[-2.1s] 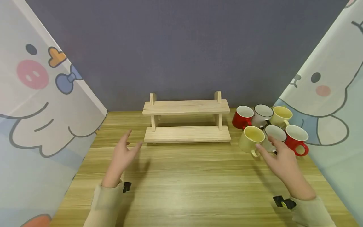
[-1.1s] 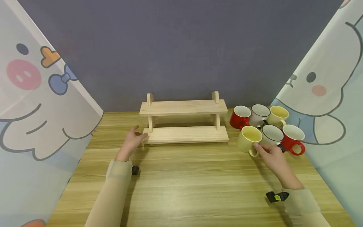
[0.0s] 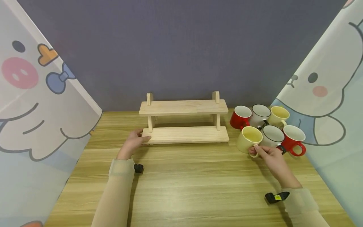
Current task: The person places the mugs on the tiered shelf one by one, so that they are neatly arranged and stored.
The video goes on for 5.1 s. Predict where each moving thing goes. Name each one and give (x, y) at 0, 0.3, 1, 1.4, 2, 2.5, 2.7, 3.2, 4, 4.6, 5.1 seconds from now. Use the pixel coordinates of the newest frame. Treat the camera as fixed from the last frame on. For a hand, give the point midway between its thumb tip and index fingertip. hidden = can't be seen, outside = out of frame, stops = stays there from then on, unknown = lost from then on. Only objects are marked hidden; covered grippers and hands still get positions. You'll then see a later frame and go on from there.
yellow mug: (250, 140) (249, 139) (237, 118) (222, 104) (206, 95) stops
right hand: (256, 150) (256, 149) (243, 129) (225, 112) (206, 98) (205, 99) (205, 99) (214, 100) (250, 113) (275, 129) (288, 142)

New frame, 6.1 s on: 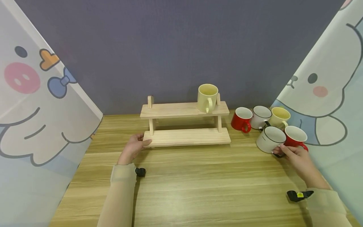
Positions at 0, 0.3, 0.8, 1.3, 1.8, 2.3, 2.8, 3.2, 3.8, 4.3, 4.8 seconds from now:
white mug with black handle: (271, 139) (271, 140) (267, 137) (249, 133) (225, 131) (198, 122) (187, 107) (186, 100) stops
right hand: (283, 150) (281, 151) (277, 148) (260, 144) (234, 142) (204, 130) (187, 113) (183, 105) (180, 105) (180, 105) (184, 106)

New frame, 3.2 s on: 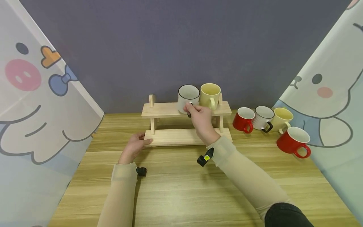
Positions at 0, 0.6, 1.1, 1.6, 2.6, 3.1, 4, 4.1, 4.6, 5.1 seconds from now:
right hand: (185, 105) (182, 104) (182, 104) (186, 105) (216, 116) (239, 119) (282, 130) (286, 131) (308, 136) (321, 144)

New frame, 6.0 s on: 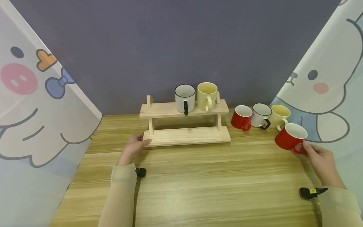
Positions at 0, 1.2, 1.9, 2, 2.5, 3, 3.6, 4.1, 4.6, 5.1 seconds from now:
red mug: (291, 136) (287, 138) (269, 131) (265, 130) (242, 128) (217, 131) (186, 129) (165, 119) (159, 104) (159, 101)
right hand: (306, 147) (298, 148) (283, 143) (279, 142) (256, 142) (228, 144) (193, 141) (166, 128) (155, 111) (152, 106)

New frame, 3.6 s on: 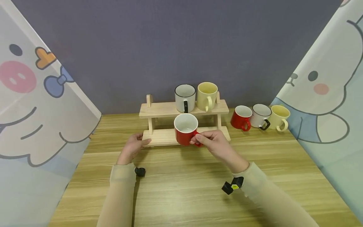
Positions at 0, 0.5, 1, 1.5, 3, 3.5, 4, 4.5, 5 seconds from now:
red mug: (186, 129) (165, 118) (159, 103) (160, 100) stops
right hand: (193, 141) (166, 128) (155, 111) (152, 106) (154, 105) (157, 110) (165, 116) (184, 123) (207, 124)

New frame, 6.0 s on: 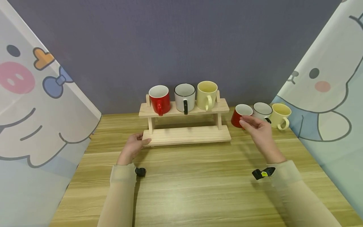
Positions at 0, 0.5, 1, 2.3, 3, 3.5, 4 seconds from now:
red mug: (240, 115) (240, 115) (240, 115) (240, 116) (246, 116) (241, 118) (230, 122)
right hand: (244, 120) (254, 118) (252, 120) (246, 121) (251, 122) (245, 125) (234, 131)

